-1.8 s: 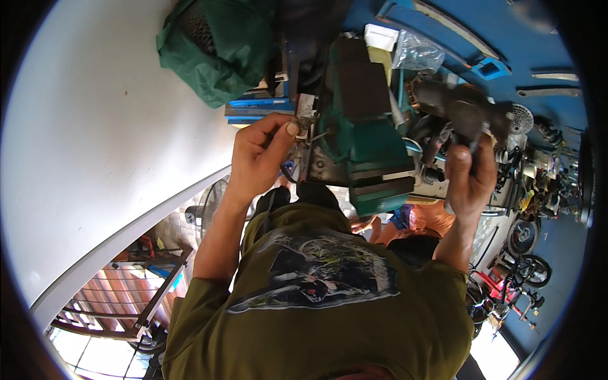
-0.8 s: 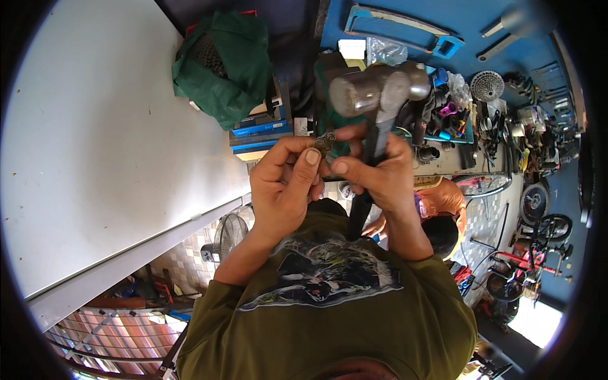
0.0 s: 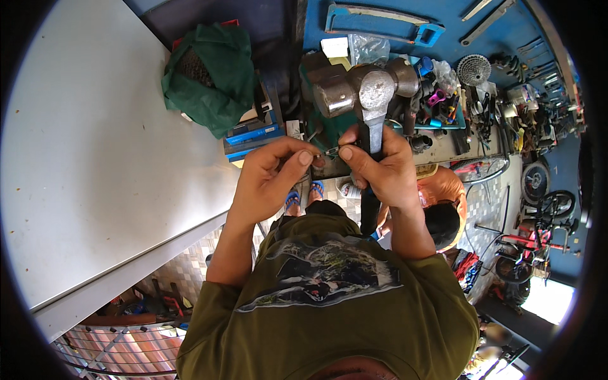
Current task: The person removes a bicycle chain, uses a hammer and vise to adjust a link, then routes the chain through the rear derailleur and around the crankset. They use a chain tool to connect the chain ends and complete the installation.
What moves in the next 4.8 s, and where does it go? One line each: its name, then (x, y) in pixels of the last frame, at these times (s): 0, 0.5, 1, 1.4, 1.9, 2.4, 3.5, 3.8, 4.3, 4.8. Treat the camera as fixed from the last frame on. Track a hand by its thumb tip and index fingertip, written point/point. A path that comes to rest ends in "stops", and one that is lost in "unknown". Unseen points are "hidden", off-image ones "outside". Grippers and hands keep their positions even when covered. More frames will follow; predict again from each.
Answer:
bicycle chain: (328, 152) (329, 164) (327, 173) (341, 181) (398, 240) (410, 310) (452, 290) (442, 264) (445, 275) (432, 319)
steel hammer with black handle: (372, 123) (373, 130) (361, 150) (382, 165) (425, 239) (428, 307) (394, 280) (384, 264) (364, 300) (406, 348)
left hand: (307, 158)/(314, 154) (316, 176)/(317, 166) (320, 172)/(318, 167) (330, 188)/(330, 182) (386, 241)/(388, 237) (409, 310)/(403, 303) (525, 327)/(518, 336) (557, 297)/(557, 285) unknown
right hand: (341, 151)/(345, 142) (346, 159)/(348, 144) (337, 175)/(337, 162) (357, 182)/(360, 170) (407, 255)/(409, 244) (416, 316)/(418, 304) (379, 278)/(383, 274) (369, 265)/(370, 264) (358, 297)/(356, 295) (405, 343)/(399, 345)

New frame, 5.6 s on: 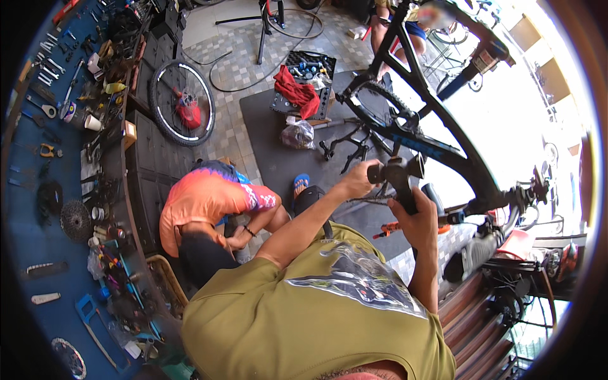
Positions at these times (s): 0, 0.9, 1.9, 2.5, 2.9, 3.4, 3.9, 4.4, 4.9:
bicycle chain: (372, 198) (263, 36) (211, 8) outside outside outside outside outside outside
steel hammer with black handle: (403, 190) outside outside (231, 2) outside outside outside outside outside
left hand: (378, 181)/(385, 174) (257, 50)/(259, 54) (210, 9)/(207, 14) outside outside outside outside outside outside
right hand: (390, 202)/(404, 203) (272, 10)/(279, 12) (223, 3)/(225, 1) (232, 9)/(240, 8) outside outside outside outside outside

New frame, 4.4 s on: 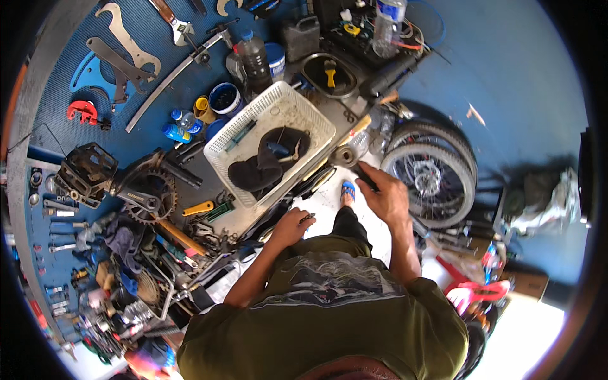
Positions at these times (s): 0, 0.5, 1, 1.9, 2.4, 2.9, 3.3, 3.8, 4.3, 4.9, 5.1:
bicycle chain: (309, 217) (314, 211) (317, 225) (334, 226) (339, 252) (288, 276) (267, 300) (253, 324) (226, 319) (229, 316) (231, 313)
steel hammer with black handle: (364, 174) (315, 135) (285, 129) (278, 137) stops
rubber mallet with wooden handle: (176, 234) (176, 234) (176, 234) (176, 234) (176, 234) (176, 234) (176, 234) (179, 214) (148, 258) (142, 265) (140, 272)
left hand: (314, 221)/(308, 221) (324, 220)/(319, 223) (324, 226)/(319, 229) (338, 224)/(333, 227) (342, 241)/(334, 245) (293, 282)/(302, 278) (268, 308)/(279, 304) (251, 324)/(260, 322) (225, 321)/(233, 324) (230, 317)/(234, 318) (230, 315)/(236, 317)
right hand: (361, 182)/(363, 163) (305, 147)/(291, 137) (267, 160)/(257, 153) (337, 222)/(327, 221) (343, 251)/(335, 248) (263, 281)/(248, 278) (186, 235)/(173, 218) (177, 217)/(173, 196) (149, 257)/(144, 239) (139, 266)/(138, 251) (145, 266)/(142, 252)

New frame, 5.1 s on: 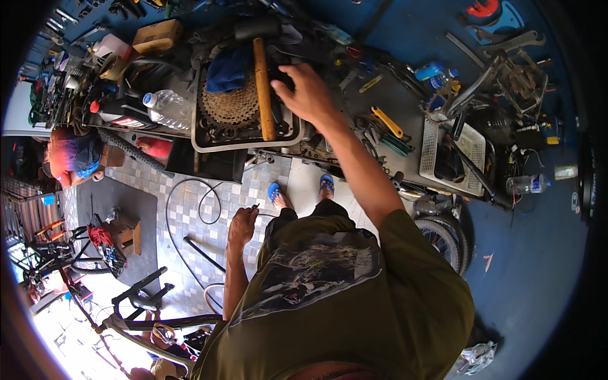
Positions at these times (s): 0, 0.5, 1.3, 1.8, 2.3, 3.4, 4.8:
bicycle chain: (256, 208) (277, 199) (285, 203) (275, 202) (278, 197) (280, 204) (277, 194)
blue-handled cutting pliers: hidden hidden (350, 79) (353, 85) (359, 121) (348, 114) (356, 101)
left hand: (256, 210)/(253, 215) (277, 203)/(271, 206) (283, 205)/(277, 210) (275, 208)/(269, 213) (278, 203)/(271, 209) (280, 211)/(274, 217) (275, 201)/(269, 209)
right hand: (278, 84)/(288, 71) (346, 119)/(358, 102) (315, 122)/(333, 104) (359, 88)/(357, 76) (353, 127)/(357, 123) (349, 126)/(352, 107) (359, 105)/(364, 105)

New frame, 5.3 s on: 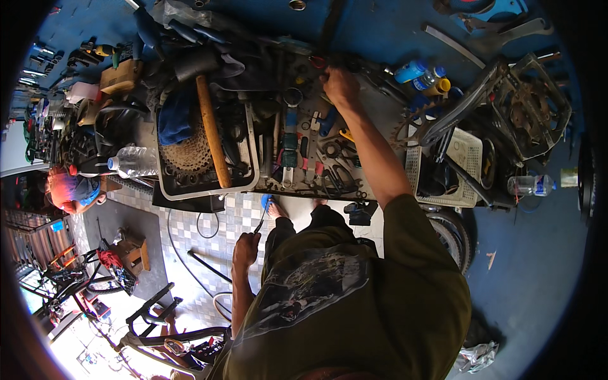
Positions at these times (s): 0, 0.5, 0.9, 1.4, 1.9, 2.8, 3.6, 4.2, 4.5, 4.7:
bicycle chain: (259, 225) (259, 221) (258, 229) (264, 230) (264, 231) (263, 229) (253, 218) (261, 222) (263, 219) (268, 215)
small silver chain link: hidden hidden hidden hidden hidden hidden (340, 144) (355, 176) (388, 179) hidden
left hand: (258, 234)/(255, 241) (257, 230)/(253, 237) (258, 236)/(255, 242) (261, 237)/(257, 243) (262, 240)/(259, 244) (261, 236)/(258, 243) (252, 225)/(248, 230) (257, 227)/(251, 231) (262, 223)/(254, 226) (266, 220)/(258, 224)
right hand: (321, 76)/(327, 73) (324, 78)/(329, 73) (322, 78)/(329, 73) (319, 79)/(322, 70) (322, 71)/(323, 67) (328, 81)/(329, 75) (344, 149)/(342, 127) (360, 183)/(352, 170) (393, 182)/(393, 176) (434, 175)/(435, 173)

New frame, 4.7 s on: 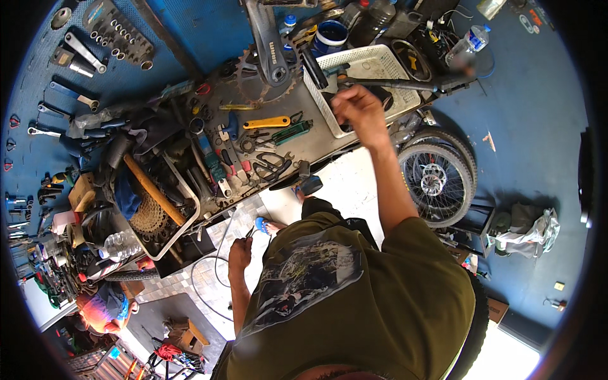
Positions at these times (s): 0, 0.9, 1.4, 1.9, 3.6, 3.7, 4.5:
bicycle chain: (251, 233) (270, 222) (262, 225) (256, 237) (261, 247) stops
black-handled scissors: (271, 165) (271, 165) (271, 165) (271, 165) (281, 103) (281, 100) hidden
left hand: (251, 238)/(248, 245) (270, 226)/(266, 234) (266, 228)/(264, 238) (258, 242)/(257, 250) (263, 252)/(264, 260) stops
right hand: (336, 101)/(337, 99) (375, 54)/(380, 53) (360, 106)/(359, 97) (344, 103)/(348, 85) (294, 91)/(288, 85) (298, 91)/(292, 84) (264, 131)/(256, 112)

